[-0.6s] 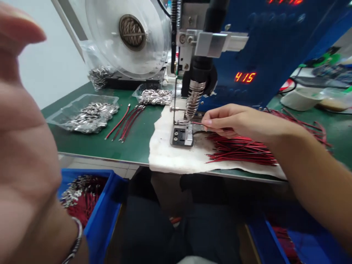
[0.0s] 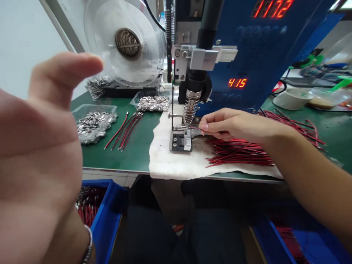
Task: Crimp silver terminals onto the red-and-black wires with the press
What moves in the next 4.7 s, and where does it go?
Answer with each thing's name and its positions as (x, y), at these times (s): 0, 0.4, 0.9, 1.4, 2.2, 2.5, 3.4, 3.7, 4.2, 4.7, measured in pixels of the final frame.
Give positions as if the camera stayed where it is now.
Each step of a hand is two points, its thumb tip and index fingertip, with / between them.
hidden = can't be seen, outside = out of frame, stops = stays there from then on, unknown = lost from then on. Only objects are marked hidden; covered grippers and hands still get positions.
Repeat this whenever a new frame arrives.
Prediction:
red-and-black wire with silver terminal: (198, 128) (194, 128) (197, 128) (197, 129) (197, 129) (197, 130) (198, 140) (197, 136) (151, 160) hidden
right hand: (195, 129)/(207, 137) (194, 129)/(207, 136) (196, 128)/(208, 136) (195, 128)/(208, 136) (195, 129)/(205, 138) (194, 129)/(205, 138) (196, 137)/(207, 152) (196, 138)/(203, 150) (164, 160)/(166, 168) (226, 212)/(220, 204)

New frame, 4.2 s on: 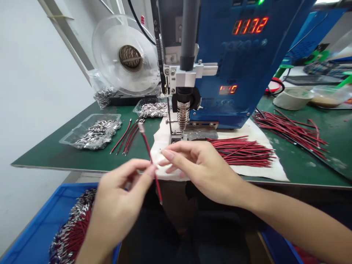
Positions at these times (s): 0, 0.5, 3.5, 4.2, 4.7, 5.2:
silver terminal: hidden hidden hidden (133, 125) (168, 129) (170, 134)
left hand: (152, 166)/(153, 171) (122, 132)/(119, 139) unknown
right hand: (159, 163)/(163, 169) (217, 210)/(211, 202) unknown

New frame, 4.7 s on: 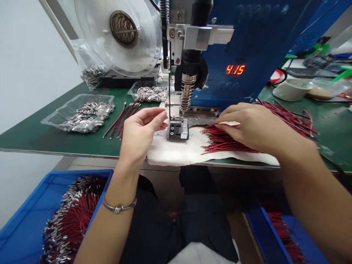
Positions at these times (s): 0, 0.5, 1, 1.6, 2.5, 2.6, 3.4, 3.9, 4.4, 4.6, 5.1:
red-and-black wire: hidden hidden (220, 117) (203, 121) (195, 119) stops
silver terminal: (167, 111) (169, 117) (176, 115) (175, 111) (178, 119) stops
left hand: (168, 115)/(165, 113) (170, 116)/(168, 121) (178, 110)/(170, 116) (178, 107)/(173, 116) (178, 116)/(177, 117) (177, 117)/(177, 116) (181, 118)/(179, 118) (180, 119)/(177, 119) stops
right hand: (219, 124)/(214, 127) (215, 123)/(213, 129) (216, 120)/(213, 123) (199, 122)/(201, 125) (194, 118)/(190, 122) (193, 118)/(190, 123) (192, 122)/(191, 127) (190, 122)/(192, 127) (190, 121)/(193, 126) stops

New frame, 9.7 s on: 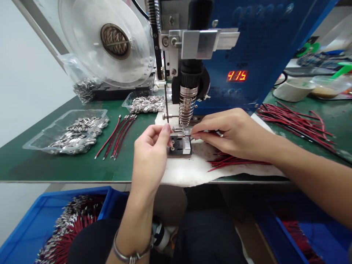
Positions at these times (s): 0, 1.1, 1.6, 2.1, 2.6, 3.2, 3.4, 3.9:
left hand: (173, 124)/(171, 135) (171, 122)/(166, 142) (165, 122)/(160, 142) (167, 128)/(163, 146) stops

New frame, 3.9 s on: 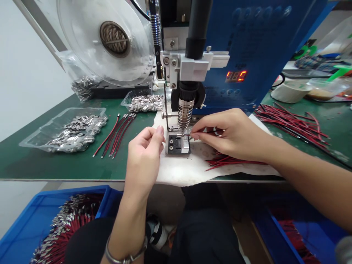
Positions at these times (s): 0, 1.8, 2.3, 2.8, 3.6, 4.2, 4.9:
red-and-black wire: (201, 132) (111, 130) (108, 132) (109, 130) hidden hidden hidden
silver terminal: (176, 131) (118, 113) (116, 116) (116, 115) hidden hidden hidden
left hand: (164, 128)/(161, 146) (115, 130)/(112, 133) (107, 131)/(105, 138) (104, 126)/(102, 134) (110, 126)/(99, 134) (90, 115)/(83, 118) (86, 133)/(82, 133)

